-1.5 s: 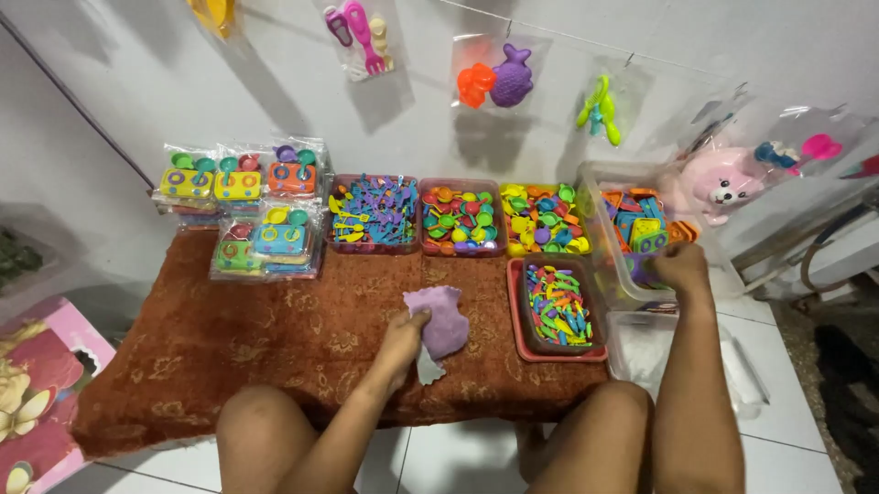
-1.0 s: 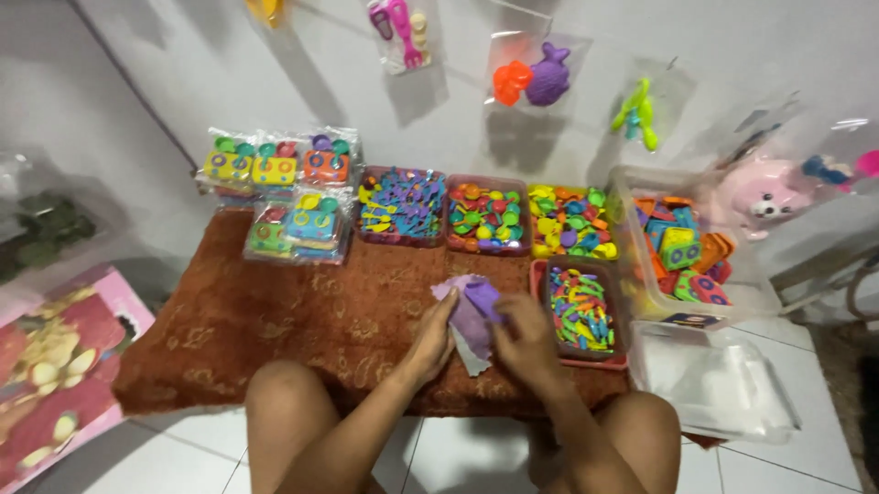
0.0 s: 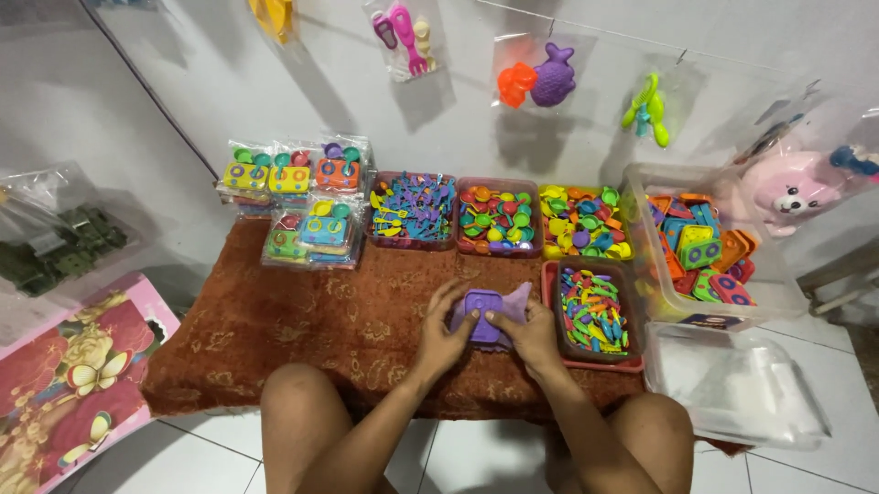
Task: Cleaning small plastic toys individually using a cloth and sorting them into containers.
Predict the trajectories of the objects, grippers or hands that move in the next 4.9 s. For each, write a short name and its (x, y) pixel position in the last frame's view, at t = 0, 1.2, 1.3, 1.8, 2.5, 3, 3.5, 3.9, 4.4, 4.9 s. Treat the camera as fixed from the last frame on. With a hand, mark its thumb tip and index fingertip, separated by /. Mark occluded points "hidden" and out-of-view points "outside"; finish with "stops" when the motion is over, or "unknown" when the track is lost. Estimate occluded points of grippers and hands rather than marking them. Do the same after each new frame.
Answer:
lilac cleaning cloth: (505, 310) (472, 341) (476, 343) (482, 355) (474, 347) stops
purple plastic toy stove: (483, 317) (461, 322) stops
left hand: (477, 315)/(469, 288) (458, 300)/(467, 314) (459, 300)/(473, 309) (462, 296)/(482, 301) (459, 305)/(475, 318) (455, 296)/(472, 307) (458, 304)/(476, 308) (461, 304)/(479, 304) (465, 308)/(479, 299) (465, 306)/(478, 296)
right hand: (487, 316)/(500, 307) (475, 323)/(466, 314) (475, 323)/(469, 316) (486, 320)/(480, 313) (470, 336)/(462, 323) (476, 334)/(468, 322) (477, 330)/(466, 316) (474, 333)/(466, 316) (473, 325)/(470, 312) (479, 323)/(474, 310)

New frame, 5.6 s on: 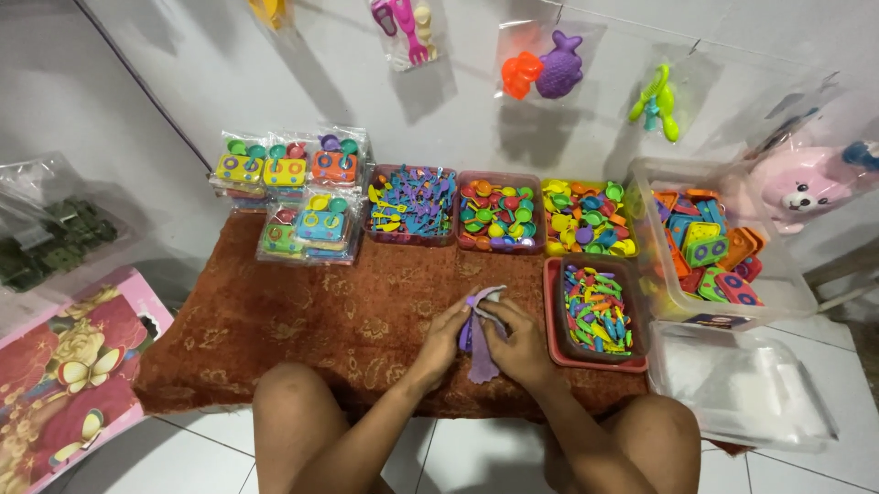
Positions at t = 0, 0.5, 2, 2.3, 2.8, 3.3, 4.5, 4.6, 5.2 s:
lilac cleaning cloth: (482, 340) (485, 342) (479, 349) (485, 341) (492, 363) (493, 331) stops
left hand: (471, 310)/(483, 291) (462, 301)/(475, 291) (455, 300)/(472, 307) (458, 303)/(476, 301) (469, 312)/(486, 313) (465, 307)/(481, 308) (466, 304)/(480, 325) (466, 305)/(479, 324) (474, 306)/(486, 338)

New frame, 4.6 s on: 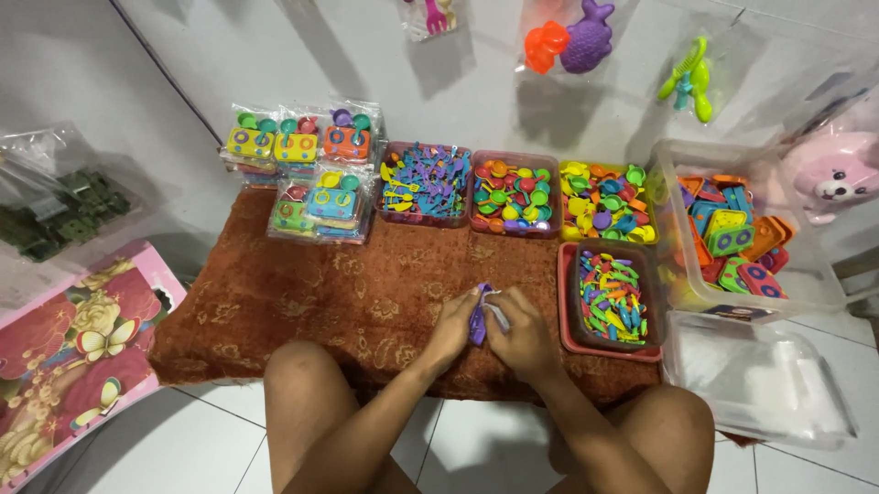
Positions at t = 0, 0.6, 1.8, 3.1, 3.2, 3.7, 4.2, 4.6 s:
lilac cleaning cloth: (497, 316) (504, 319) (490, 323) (491, 328) (492, 328) (486, 328) (494, 339) (490, 325)
left hand: (479, 286)/(491, 306) (488, 288)/(499, 321) (464, 281)/(474, 302) (468, 285)/(480, 310) (468, 283)/(478, 308) (465, 277)/(479, 294) (464, 286)/(481, 303) (470, 289)/(486, 298)
right hand: (487, 313)/(482, 306) (493, 307)/(488, 298) (479, 323)/(471, 316) (477, 322)/(470, 318) (481, 317)/(473, 311) (474, 328)/(472, 324) (492, 312)/(484, 306) (477, 320)/(470, 316)

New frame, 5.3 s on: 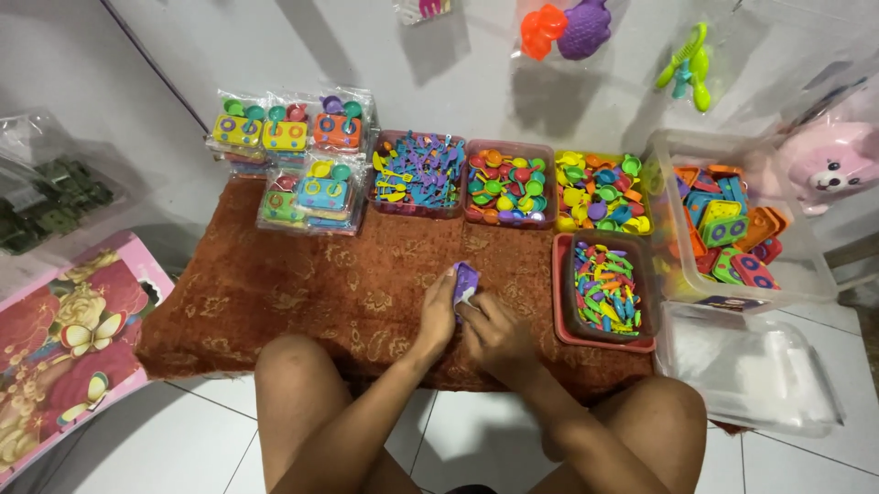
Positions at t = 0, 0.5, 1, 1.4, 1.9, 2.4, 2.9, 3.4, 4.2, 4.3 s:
lilac cleaning cloth: (471, 305) (475, 322) (491, 338) (490, 314) (481, 322) (488, 316) (494, 331) (493, 326) stops
purple plastic toy stove: (464, 284) (468, 286) (472, 295) (470, 299) (470, 294) (475, 304) stops
left hand: (456, 272)/(477, 272) (459, 272)/(478, 272) (461, 273)/(480, 271) (468, 274)/(488, 278) (462, 274)/(480, 276) (476, 280)/(494, 284) (472, 277)/(492, 287) (462, 277)/(481, 284) (467, 276)/(484, 276) (469, 277)/(485, 270)
right hand: (468, 316)/(455, 312) (463, 319)/(456, 315) (492, 301)/(485, 295) (475, 308)/(468, 302) (474, 313)/(465, 307) (483, 302)/(475, 295) (497, 293)/(494, 283) (497, 290)/(490, 282) stops

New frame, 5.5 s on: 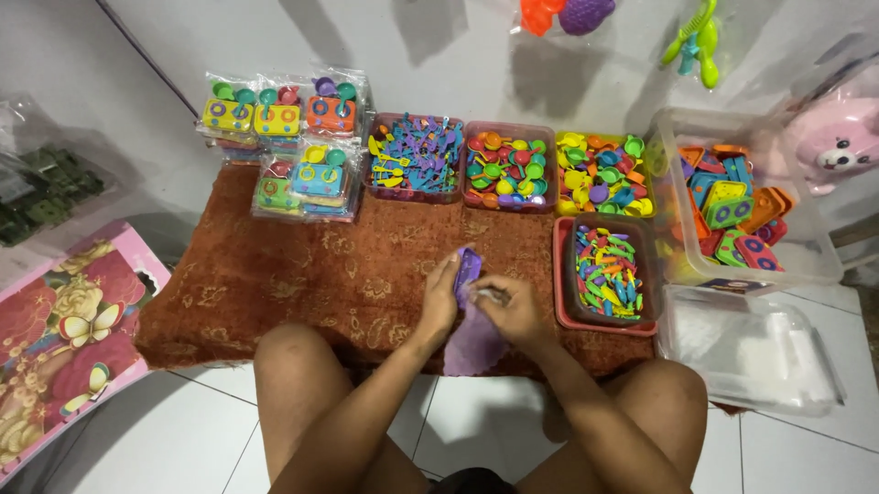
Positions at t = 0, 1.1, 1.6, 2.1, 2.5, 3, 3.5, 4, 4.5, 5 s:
lilac cleaning cloth: (475, 336) (481, 304) (479, 317) (472, 312) (470, 338) (472, 306) (467, 309) (472, 307) (471, 313) (474, 291)
left hand: (463, 259)/(484, 251) (464, 262)/(480, 253) (466, 264)/(486, 258) (454, 257)/(473, 248) (451, 256)/(468, 240) (448, 256)/(462, 237) (433, 251)/(451, 240) (440, 249)/(468, 250) (452, 256)/(479, 253) (449, 259)/(478, 252)
right hand: (474, 299)/(467, 290) (473, 300)/(469, 293) (479, 293)/(473, 286) (461, 312)/(455, 304) (459, 313)/(455, 304) (464, 308)/(459, 302) (460, 315)/(456, 307) (472, 298)/(467, 295) stops

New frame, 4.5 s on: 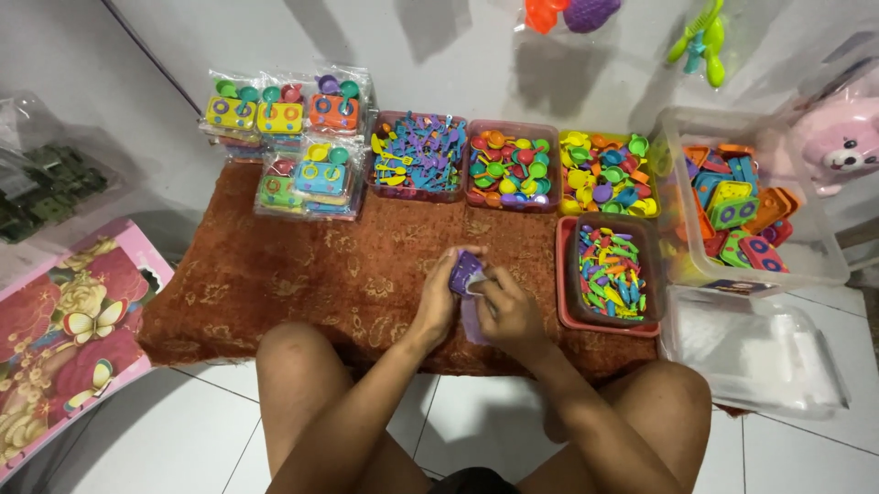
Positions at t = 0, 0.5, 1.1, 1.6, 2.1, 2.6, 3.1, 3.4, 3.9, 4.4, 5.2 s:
lilac cleaning cloth: (472, 310) (476, 288) (476, 284) (476, 298) (477, 313) (481, 308) (485, 311) (484, 315) (485, 319) (485, 311) (492, 293)
left hand: (454, 253)/(481, 249) (451, 255)/(480, 249) (455, 258)/(487, 251) (461, 257)/(488, 249) (457, 259)/(487, 254) (439, 251)/(470, 242) (462, 265)/(491, 253) stops
right hand: (479, 296)/(471, 296) (473, 297)/(465, 295) (473, 292)/(462, 284) (466, 302)/(454, 293) (467, 304)/(458, 296) (485, 296)/(473, 288) (472, 292)/(468, 289) (474, 292)/(474, 283) (480, 293)/(474, 288) (478, 290)/(482, 278) (486, 288)/(477, 281)

